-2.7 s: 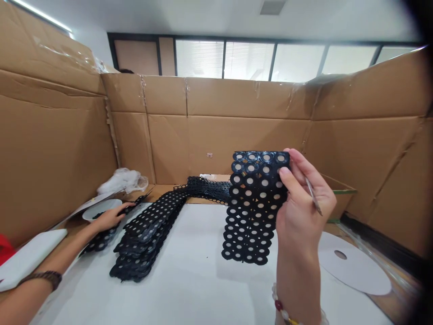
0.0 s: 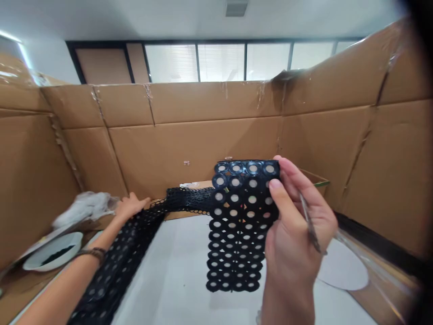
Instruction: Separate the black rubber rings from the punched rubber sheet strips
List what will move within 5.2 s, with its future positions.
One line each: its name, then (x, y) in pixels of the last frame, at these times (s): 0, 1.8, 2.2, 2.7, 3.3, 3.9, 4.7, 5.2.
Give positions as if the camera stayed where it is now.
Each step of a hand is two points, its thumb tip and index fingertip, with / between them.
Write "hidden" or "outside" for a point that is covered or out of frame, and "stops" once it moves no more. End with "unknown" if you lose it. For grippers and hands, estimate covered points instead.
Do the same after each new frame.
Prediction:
black punched rubber strip with rings: (240, 223) (183, 273) (189, 245) (181, 286) (169, 266) (163, 276) (227, 212) (252, 224)
metal tweezers: (309, 222) (227, 221) (237, 221) (271, 252) (257, 250) (183, 305) (205, 273) (219, 259)
long black perforated rubber strip: (118, 257) (84, 279) stops
right hand: (274, 176)/(287, 158) (187, 203)/(212, 215) (196, 194)/(207, 198) (223, 190)/(221, 205) (213, 199)/(207, 199) (150, 276)/(158, 267) (206, 269)/(192, 295) unknown

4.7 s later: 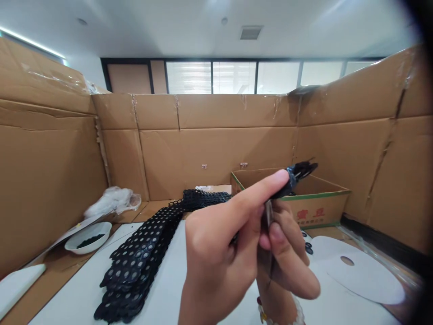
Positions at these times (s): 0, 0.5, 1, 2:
black punched rubber strip with rings: (292, 179) (316, 184) (253, 224) (236, 238)
metal tweezers: (269, 230) (271, 228) (272, 227) (281, 191)
left hand: (258, 205)/(281, 175) (279, 210)/(312, 177) (255, 199)/(269, 169) (248, 195)/(220, 158)

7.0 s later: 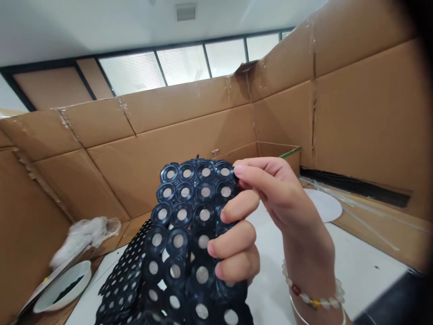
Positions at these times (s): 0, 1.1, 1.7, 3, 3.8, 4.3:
black punched rubber strip with rings: (193, 244) (186, 254) (232, 245) (211, 236) (196, 231) (197, 229)
right hand: (230, 164)/(256, 195) (232, 158)/(246, 194) (246, 160)/(260, 197) (226, 159)/(238, 189) (221, 161)/(228, 200) (199, 193)/(210, 214)

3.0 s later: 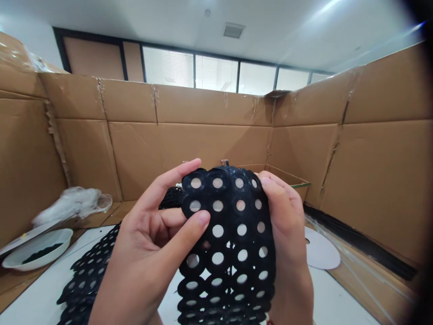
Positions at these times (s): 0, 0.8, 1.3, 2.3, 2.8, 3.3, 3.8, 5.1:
black punched rubber strip with rings: (229, 244) (221, 235) (217, 232) (236, 228) (240, 223) (238, 226) (229, 226) (219, 217)
left hand: (207, 217)/(188, 162) (204, 195)/(183, 159) (198, 187)/(173, 154) (232, 223)/(179, 150) (247, 221)/(226, 161) (241, 205)/(238, 171) (224, 184)/(224, 173) (222, 189)/(209, 167)
right hand: (258, 173)/(261, 205) (262, 174)/(255, 213) (229, 197)/(230, 221) (247, 184)/(245, 205) (250, 172)/(244, 189) (252, 168)/(245, 180) (232, 178)/(228, 177) (225, 176)/(223, 169)

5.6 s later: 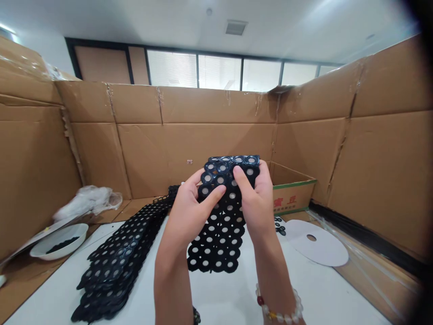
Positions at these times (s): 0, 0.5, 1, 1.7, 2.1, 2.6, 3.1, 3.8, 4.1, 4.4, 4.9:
black punched rubber strip with rings: (222, 215) (222, 220) (225, 214) (208, 223) (218, 232) (210, 222) (218, 212) (215, 202) (206, 210) (192, 206) (185, 182)
left hand: (228, 187)/(226, 166) (227, 195)/(223, 175) (225, 205)/(223, 178) (213, 200)/(209, 188) (218, 190)/(214, 177) (210, 181)/(204, 176) (216, 191)/(212, 176) (216, 195)/(209, 175) (208, 194)/(201, 179) (196, 191)/(192, 182) (179, 163)/(174, 158)
right hand: (234, 165)/(238, 164) (232, 178)/(236, 165) (229, 183)/(233, 166) (216, 179)/(220, 162) (222, 174)/(226, 162) (219, 178)/(215, 173) (228, 171)/(225, 168) (218, 182)/(215, 176) (212, 182)/(208, 177) (200, 182)/(195, 177) (189, 156)/(185, 159)

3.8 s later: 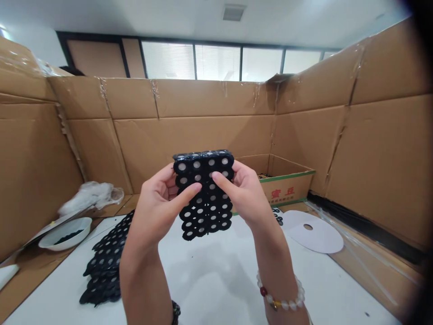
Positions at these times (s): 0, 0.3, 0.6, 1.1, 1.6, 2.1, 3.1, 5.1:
black punched rubber strip with rings: (205, 193) (196, 201) (184, 199) (175, 175) (183, 177) (180, 179) stops
left hand: (206, 187)/(199, 168) (198, 186)/(191, 172) (187, 184)/(184, 175) (170, 157)/(165, 152) (179, 160)/(177, 159) (179, 166)/(176, 162) (170, 168)/(166, 168) (172, 163)/(170, 158)
right hand: (208, 174)/(206, 169) (202, 174)/(198, 169) (191, 175)/(187, 170) (178, 149)/(175, 152) (188, 158)/(182, 158) (183, 159)/(179, 163) (181, 165)/(183, 163) (227, 168)/(218, 178)

